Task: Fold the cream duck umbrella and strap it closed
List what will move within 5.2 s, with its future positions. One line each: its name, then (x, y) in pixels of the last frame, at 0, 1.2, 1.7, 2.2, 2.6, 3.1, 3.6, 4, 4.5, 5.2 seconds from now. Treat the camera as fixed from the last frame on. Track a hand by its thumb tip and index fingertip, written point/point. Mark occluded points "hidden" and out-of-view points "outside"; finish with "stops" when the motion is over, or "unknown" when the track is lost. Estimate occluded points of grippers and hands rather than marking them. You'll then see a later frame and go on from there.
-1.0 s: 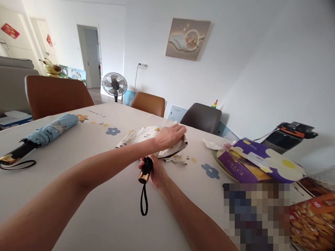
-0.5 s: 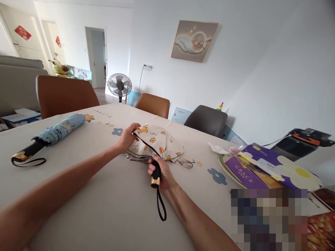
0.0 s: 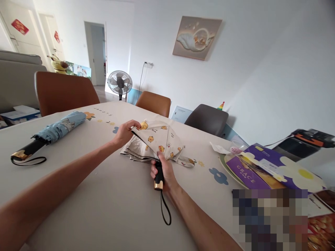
cream duck-print umbrella: (158, 145) (155, 145) (154, 145) (155, 147) (152, 146) (151, 146) (151, 146) (150, 147) (154, 146) (157, 141)
left hand: (134, 131)/(138, 131) (175, 157)/(178, 160) (187, 147)/(188, 150) (177, 127)/(180, 128) (133, 126)/(137, 125) (119, 138)/(124, 137) (126, 141)/(128, 134) (110, 133)/(110, 132) (112, 133)/(110, 124) (152, 134)/(152, 137)
right hand: (159, 150)/(156, 159) (152, 159)/(153, 168) (149, 160)/(150, 165) (149, 157)/(150, 164) (148, 157)/(149, 163) (158, 150)/(152, 161) (148, 155)/(150, 162) (148, 157)/(149, 164) (158, 150)/(154, 159) (148, 156)/(152, 158)

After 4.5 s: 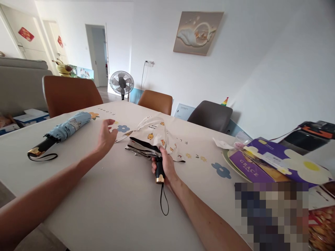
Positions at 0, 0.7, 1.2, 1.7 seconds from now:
left hand: (116, 131)/(113, 122) (153, 130)/(153, 133) (142, 116)/(141, 116) (141, 111)/(144, 111)
right hand: (160, 146)/(157, 154) (150, 150)/(154, 153) (146, 156)/(153, 154) (135, 163)/(142, 155)

